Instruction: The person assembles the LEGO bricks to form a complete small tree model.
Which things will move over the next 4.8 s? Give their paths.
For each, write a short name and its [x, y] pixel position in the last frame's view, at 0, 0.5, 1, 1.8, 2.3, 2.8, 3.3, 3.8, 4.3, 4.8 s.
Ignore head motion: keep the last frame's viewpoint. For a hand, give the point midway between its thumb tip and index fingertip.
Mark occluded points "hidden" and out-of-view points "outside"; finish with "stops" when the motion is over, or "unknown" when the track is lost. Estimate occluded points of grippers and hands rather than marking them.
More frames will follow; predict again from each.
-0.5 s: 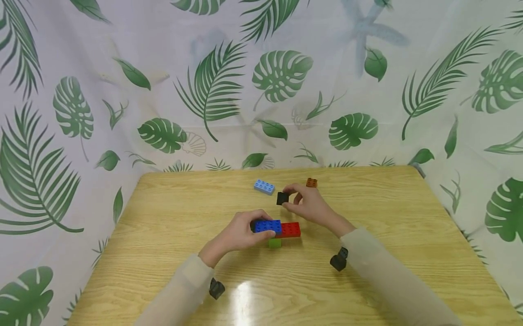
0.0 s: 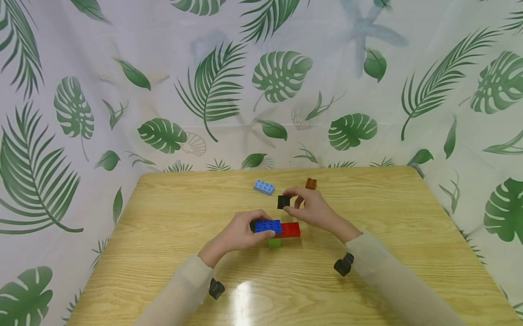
small black LEGO brick: [284, 202] [288, 212] [288, 218] [287, 225] stops
left hand: [281, 223] [281, 223] [281, 224] [281, 224] [281, 223] [281, 223] [281, 224] [281, 223] [281, 223] [271, 194]
right hand: [290, 200] [294, 209] [293, 214] [293, 220] [293, 222] [294, 223] [294, 223] [293, 222] stops

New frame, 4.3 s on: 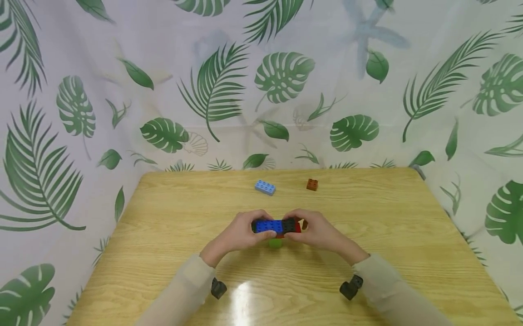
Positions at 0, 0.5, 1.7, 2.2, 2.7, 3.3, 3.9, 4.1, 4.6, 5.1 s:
light blue LEGO brick: [266, 187] [266, 187] [265, 188] [265, 192] [266, 190] [266, 191] [269, 200] [271, 205] [274, 217] [277, 222]
left hand: [282, 223] [272, 194] [271, 184] [272, 189] [272, 188] [273, 190] [275, 201] [277, 205] [279, 216] [281, 221]

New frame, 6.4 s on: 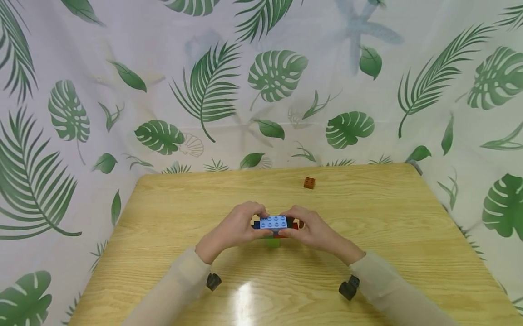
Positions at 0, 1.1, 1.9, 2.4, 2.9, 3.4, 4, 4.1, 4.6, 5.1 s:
small brown LEGO brick: [310, 183] [310, 183] [309, 182] [309, 183] [308, 184] [302, 181] [294, 185] [292, 186] [284, 196] [277, 209]
right hand: [286, 220] [299, 194] [314, 180] [314, 181] [313, 183] [308, 179] [300, 184] [298, 186] [291, 195] [285, 207]

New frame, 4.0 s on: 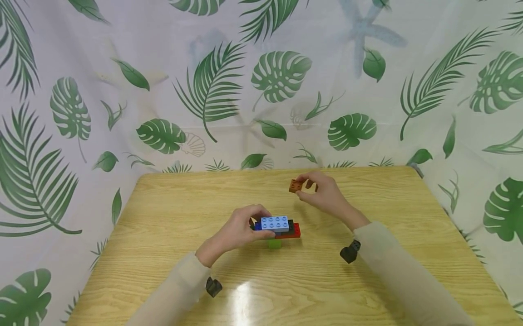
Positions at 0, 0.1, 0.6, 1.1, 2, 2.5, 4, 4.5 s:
small black LEGO brick: [291, 225] [291, 226] [291, 225] [291, 230] [291, 223] [290, 223] [290, 226] [287, 214]
light blue LEGO brick: [275, 224] [275, 224] [274, 224] [275, 224] [273, 227] [272, 226] [274, 228] [273, 209]
small brown LEGO brick: [296, 186] [294, 187] [286, 197] [279, 210] [276, 219] [275, 219] [274, 220] [272, 200]
LEGO tree base of green, red and blue bricks: [275, 236] [275, 236] [274, 236] [275, 237] [275, 238] [275, 237] [274, 237] [275, 225]
left hand: [280, 222] [280, 222] [280, 221] [281, 221] [280, 221] [281, 221] [269, 225] [269, 213]
right hand: [302, 186] [300, 187] [293, 196] [287, 208] [283, 216] [282, 218] [284, 219] [293, 210]

